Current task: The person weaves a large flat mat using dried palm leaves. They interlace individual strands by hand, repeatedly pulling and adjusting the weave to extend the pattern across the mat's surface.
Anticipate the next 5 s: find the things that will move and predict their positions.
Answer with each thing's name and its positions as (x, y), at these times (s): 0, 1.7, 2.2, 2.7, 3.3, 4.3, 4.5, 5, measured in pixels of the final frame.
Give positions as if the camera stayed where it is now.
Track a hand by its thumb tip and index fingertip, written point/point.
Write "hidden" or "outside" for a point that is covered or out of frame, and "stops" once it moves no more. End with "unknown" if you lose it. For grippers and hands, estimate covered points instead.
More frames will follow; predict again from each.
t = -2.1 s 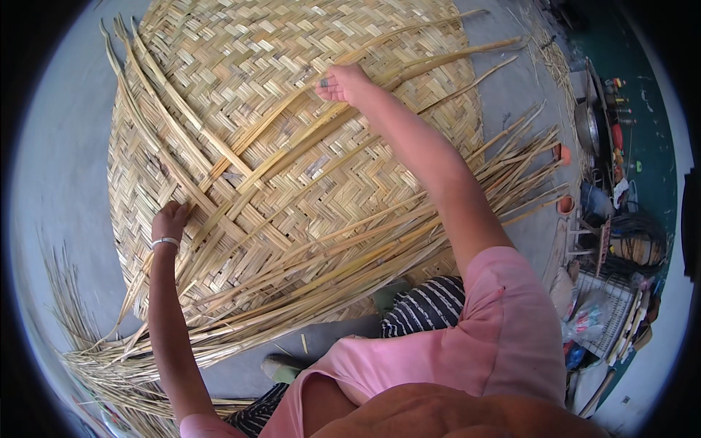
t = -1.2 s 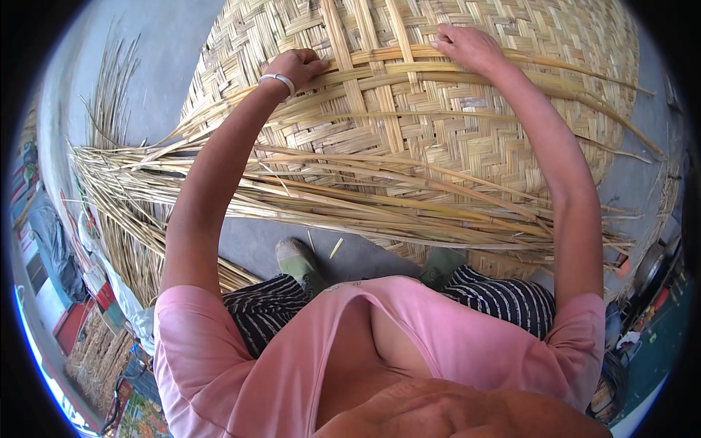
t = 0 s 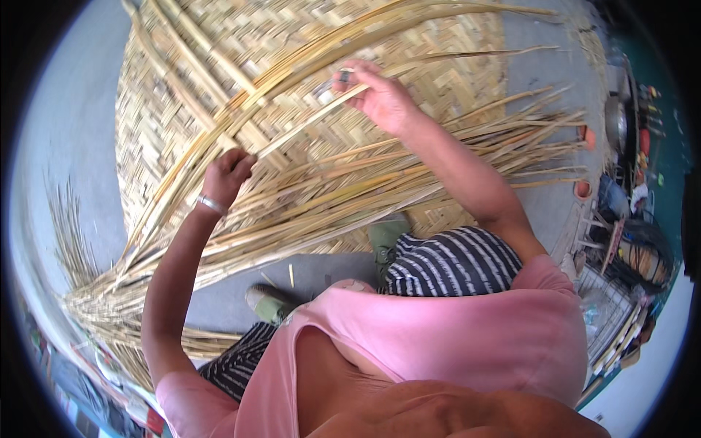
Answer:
long olive-tan palm leaf strip: (312, 118) (278, 39) (52, 195) (105, 144) outside (313, 29) (295, 44) (321, 30)
right hand: (349, 70)/(342, 69) (272, 43)/(279, 35) unknown

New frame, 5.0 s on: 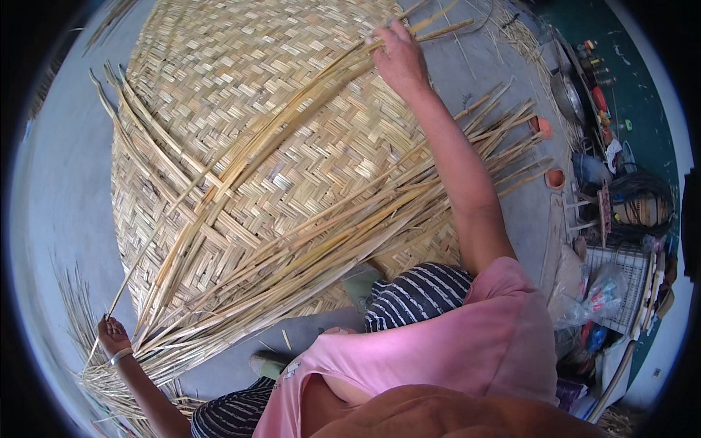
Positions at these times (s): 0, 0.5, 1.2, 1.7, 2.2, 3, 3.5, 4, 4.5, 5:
long olive-tan palm leaf strip: (263, 120) (261, 121) (164, 193) (159, 215) (164, 225) (177, 155) (194, 154) (171, 179) (192, 190) (193, 190)
left hand: (100, 317)/(103, 316) (105, 306)/(108, 302) (140, 226)/(140, 219) (142, 236)/(152, 229) (144, 233)/(152, 230) (180, 176)/(184, 176) (175, 170)/(181, 174) (158, 175)/(157, 169) (174, 216)/(173, 208) (182, 204)/(176, 210)
right hand: (380, 46)/(380, 32) (402, 25)/(404, 8) (192, 150)/(196, 139) (182, 190)/(190, 177) (192, 207)/(205, 200) (202, 153)/(201, 153) (212, 166)/(209, 158) (209, 172)/(205, 170) (212, 155)/(216, 151) (212, 155)/(216, 151)

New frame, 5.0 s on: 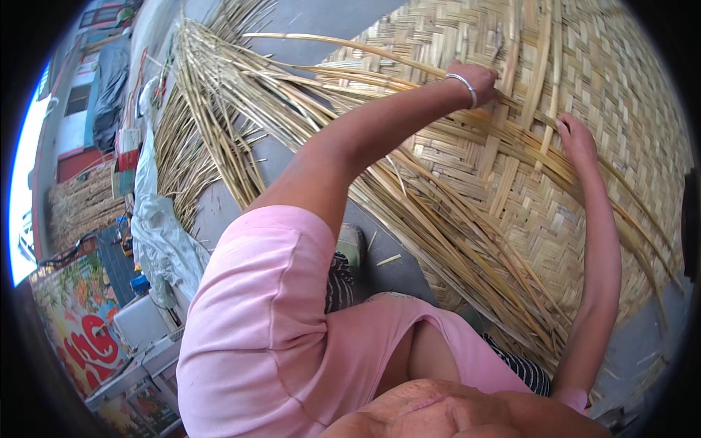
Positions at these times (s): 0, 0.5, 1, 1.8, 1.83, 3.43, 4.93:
long olive-tan palm leaf strip: (524, 109) (521, 119) (522, 122) hidden hidden (543, 132) (543, 132)
bundle of dried palm leaf strips: (427, 224) (427, 224) (427, 224) (451, 248) (451, 251) (531, 276) (473, 203)
left hand: (503, 97)/(489, 86) (474, 99)/(464, 94) (471, 101)/(465, 94) (384, 214)/(404, 170) (378, 224)/(399, 177) (351, 148)/(362, 139) (415, 190)/(435, 147)
right hand: (561, 124)/(563, 124) (553, 131)/(556, 134) (552, 135)/(557, 136) (517, 341)/(515, 338) (515, 352)/(509, 350) (607, 380)/(623, 342) (519, 355)/(496, 350)

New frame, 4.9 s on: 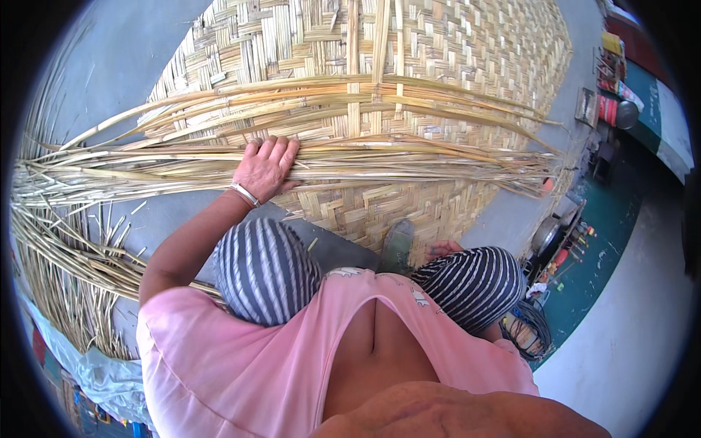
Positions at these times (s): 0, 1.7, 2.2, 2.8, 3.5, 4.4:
bundle of dried palm leaf strips: (345, 161) (231, 136) stops
long brownish palm leaf strip: hidden (196, 322) (145, 395) hidden hidden (445, 14)
left hand: (295, 183)/(295, 138) (194, 319)/(196, 316) (122, 402)/(120, 391) unknown
right hand: (450, 239)/(430, 246) (329, 148)/(330, 139) (303, 135)/(308, 132) (323, 251)/(316, 240) (459, 120)/(374, 73) (478, 23)/(458, 16)

